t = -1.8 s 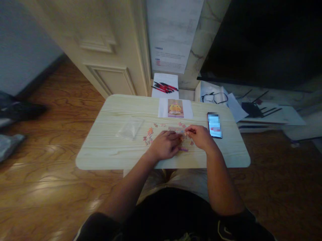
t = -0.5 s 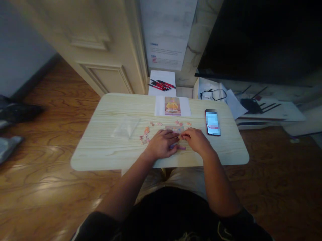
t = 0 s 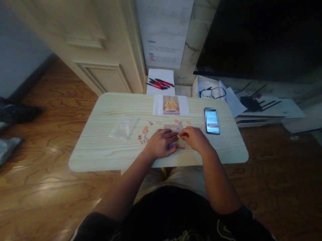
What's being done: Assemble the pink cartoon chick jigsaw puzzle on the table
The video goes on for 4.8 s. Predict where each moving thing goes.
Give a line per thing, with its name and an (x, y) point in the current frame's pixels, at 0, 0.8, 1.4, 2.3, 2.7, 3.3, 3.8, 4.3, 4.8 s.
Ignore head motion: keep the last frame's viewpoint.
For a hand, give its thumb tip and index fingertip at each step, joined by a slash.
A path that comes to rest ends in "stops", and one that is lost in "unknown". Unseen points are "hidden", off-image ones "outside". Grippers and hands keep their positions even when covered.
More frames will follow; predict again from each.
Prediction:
pink puzzle piece: hidden hidden hidden hidden (164, 127) (168, 126) (174, 126) (173, 126) hidden
left hand: (176, 146)/(180, 140) (176, 147)/(180, 140) (177, 149)/(180, 141) (178, 147)/(179, 136) (156, 144)/(156, 139) (156, 146)/(157, 142) (176, 150)/(178, 139) stops
right hand: (183, 136)/(179, 137) (186, 137)/(186, 139) (183, 137)/(185, 139) (183, 140)/(181, 141) (165, 130)/(163, 130) (169, 127)/(167, 126) (176, 126)/(174, 124) (175, 126)/(173, 125) (184, 122)/(181, 120)

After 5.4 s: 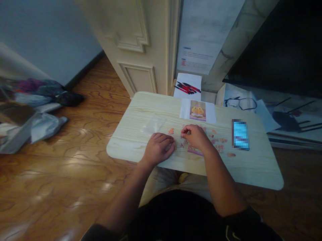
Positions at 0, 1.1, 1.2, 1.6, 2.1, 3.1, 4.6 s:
pink puzzle piece: hidden (167, 138) (166, 138) (199, 131) (198, 132) hidden hidden
left hand: (174, 145)/(175, 143) (163, 145)/(164, 145) (164, 145)/(165, 144) (182, 149)/(185, 146) (197, 150)/(200, 144) (201, 149)/(203, 143) (204, 150)/(204, 139)
right hand: (183, 134)/(182, 135) (170, 142)/(167, 140) (170, 142)/(167, 142) (201, 134)/(198, 132) (202, 132)/(198, 131) (213, 143)/(211, 142) (221, 139)/(219, 136)

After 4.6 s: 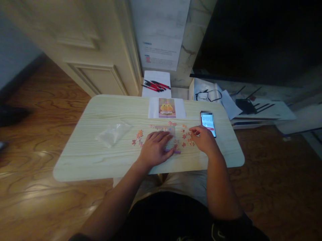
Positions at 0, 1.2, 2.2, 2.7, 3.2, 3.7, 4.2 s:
left hand: (174, 149)/(174, 137) (167, 145)/(171, 140) (180, 153)/(183, 145) (188, 156)/(190, 146) (183, 153)/(185, 144) (190, 159)/(191, 146) (177, 153)/(178, 147)
right hand: (191, 133)/(189, 131) (199, 134)/(198, 135) (204, 147)/(202, 146) (195, 146)/(192, 145) (209, 146)/(205, 144) (204, 148)/(203, 144) (201, 148)/(197, 143)

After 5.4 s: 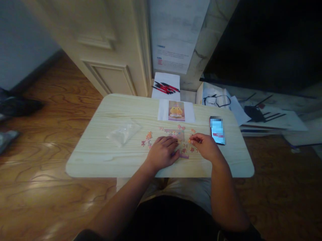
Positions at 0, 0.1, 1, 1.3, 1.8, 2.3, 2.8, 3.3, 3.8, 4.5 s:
yellow-orange puzzle piece: hidden hidden hidden hidden (194, 129) (193, 131) (198, 135) (190, 137) (180, 143) (191, 148)
left hand: (178, 152)/(180, 147) (179, 152)/(180, 147) (178, 154)/(179, 151) (178, 155)/(178, 152) (178, 153)/(179, 150) (177, 150)/(177, 147) (197, 138)/(195, 134) (193, 139)/(189, 135) (181, 146)/(179, 140) (194, 152)/(191, 147)
right hand: (191, 141)/(189, 140) (190, 141)/(188, 140) (201, 127)/(199, 126) (202, 132)/(199, 130) (198, 128)/(195, 128) (196, 131)/(194, 131) (202, 136)/(199, 135) (208, 145)/(204, 142) (205, 149)/(200, 146) (209, 157)/(207, 156)

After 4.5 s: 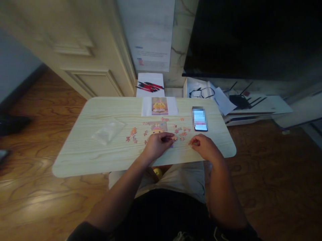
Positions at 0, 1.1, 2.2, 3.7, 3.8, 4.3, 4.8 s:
yellow-orange puzzle piece: (174, 138) (133, 150) hidden hidden hidden hidden hidden
pale pink puzzle piece: hidden hidden hidden (139, 138) (148, 133) (161, 123) (158, 126)
left hand: (175, 140)/(174, 137) (131, 153)/(132, 152) (125, 152)/(128, 150) (126, 150)/(128, 148) (130, 148)/(133, 145) (154, 135)/(157, 130) (154, 136)/(157, 131)
right hand: (193, 145)/(192, 144) (141, 150)/(138, 150) (150, 133)/(145, 132) (142, 140)/(137, 137) (151, 135)/(146, 132) (161, 123)/(161, 123) (159, 125)/(158, 126)

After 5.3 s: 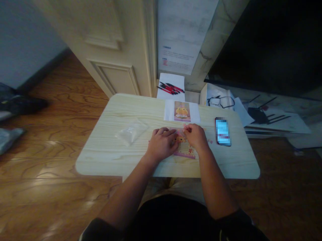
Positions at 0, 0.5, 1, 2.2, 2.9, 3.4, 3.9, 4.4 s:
left hand: (178, 142)/(179, 137) (167, 140)/(167, 138) (184, 150)/(186, 143) (170, 147)/(171, 141) (166, 140)/(168, 136) (170, 131)/(171, 130) (172, 131)/(172, 130) (168, 136)/(168, 135)
right hand: (184, 129)/(183, 131) (197, 143)/(193, 141) (200, 145)/(196, 143) (202, 147)/(199, 143) (207, 147)/(202, 144) (205, 148)/(201, 145) (205, 145)/(200, 142) (206, 146)/(201, 142)

